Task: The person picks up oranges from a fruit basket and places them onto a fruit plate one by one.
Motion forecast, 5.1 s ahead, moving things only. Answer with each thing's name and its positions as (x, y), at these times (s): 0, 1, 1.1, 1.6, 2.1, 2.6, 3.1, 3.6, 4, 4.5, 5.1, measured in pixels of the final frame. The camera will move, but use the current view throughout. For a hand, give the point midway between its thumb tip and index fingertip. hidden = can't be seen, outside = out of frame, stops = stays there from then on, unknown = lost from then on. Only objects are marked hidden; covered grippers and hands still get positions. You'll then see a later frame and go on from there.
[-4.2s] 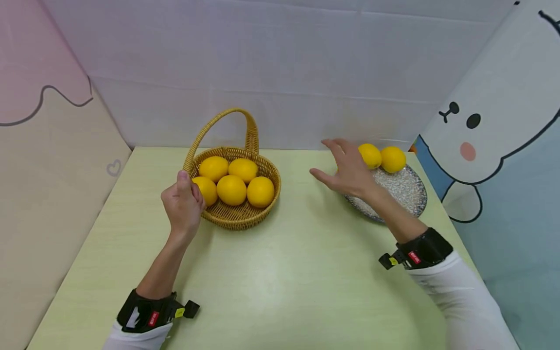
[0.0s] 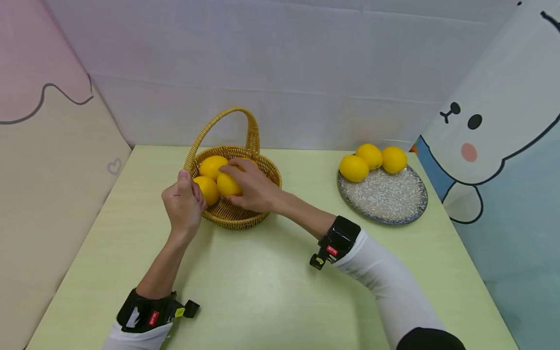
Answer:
yellow orange: (230, 183) (271, 168) (276, 166) (309, 165) (333, 172) (346, 177) (351, 183) (352, 186) (354, 187) stops
right hand: (223, 184) (263, 167) (270, 165) (302, 165) (327, 171) (339, 178) (344, 185) (344, 189) (345, 191) (343, 192) (338, 180)

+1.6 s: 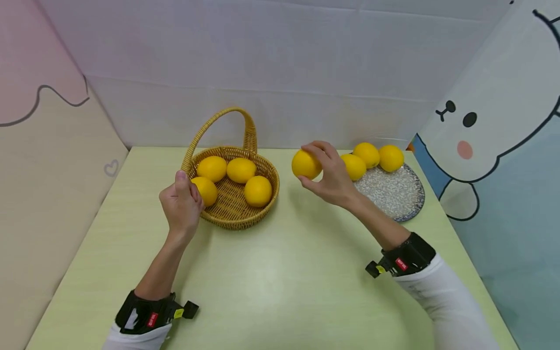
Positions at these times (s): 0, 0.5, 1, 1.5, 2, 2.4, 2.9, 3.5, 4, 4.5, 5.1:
yellow orange: (306, 164) (330, 170) (343, 176) (348, 182) (350, 185) (351, 186) stops
right hand: (300, 164) (324, 170) (336, 177) (341, 184) (342, 188) (343, 189) (341, 191) (335, 179) (332, 177) (317, 179) (272, 184)

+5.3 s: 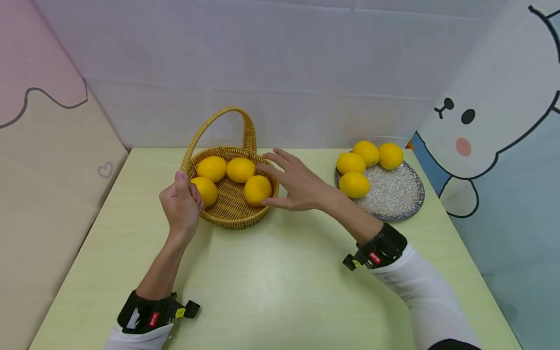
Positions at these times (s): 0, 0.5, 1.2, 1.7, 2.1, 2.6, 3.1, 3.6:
yellow orange: (257, 191) (257, 191) (256, 192) (256, 193) (255, 192) (250, 188) (247, 180) (257, 176)
right hand: (259, 185) (241, 192) (243, 200) (247, 197) (246, 198) (241, 191) (240, 181) (250, 178)

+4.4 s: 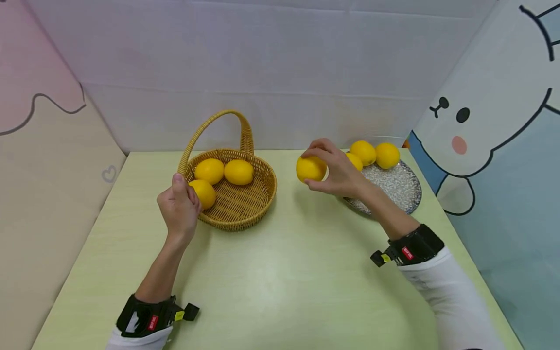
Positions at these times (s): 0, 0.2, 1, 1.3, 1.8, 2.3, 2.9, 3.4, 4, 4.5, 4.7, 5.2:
yellow orange: (312, 169) (327, 165) (388, 159) (405, 160) (408, 167) stops
right hand: (304, 170) (320, 166) (384, 157) (398, 157) (403, 165) (401, 169) (400, 167) (398, 167) (392, 157) (363, 154) (344, 155) (294, 165)

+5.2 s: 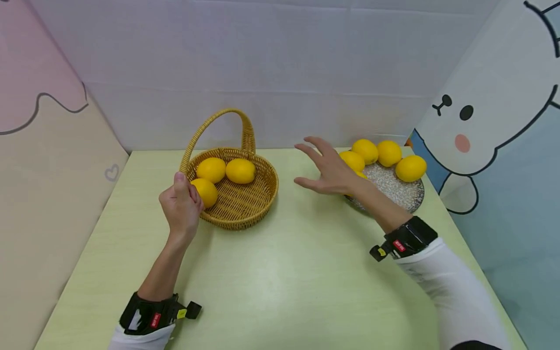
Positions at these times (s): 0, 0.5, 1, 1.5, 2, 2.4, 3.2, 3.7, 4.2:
right hand: (295, 164) (258, 172) (240, 177) (227, 178) (231, 179) (232, 179) (233, 178) (234, 172) (238, 168)

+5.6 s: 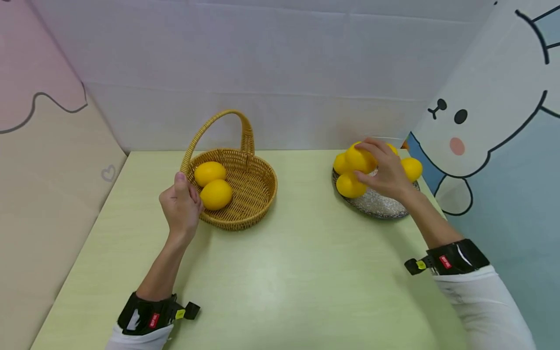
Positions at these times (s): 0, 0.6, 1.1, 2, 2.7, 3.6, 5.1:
yellow orange: (361, 158) (379, 167) (378, 172) stops
right hand: (355, 161) (373, 170) (372, 175) (371, 177) (370, 177) (368, 160) (275, 172)

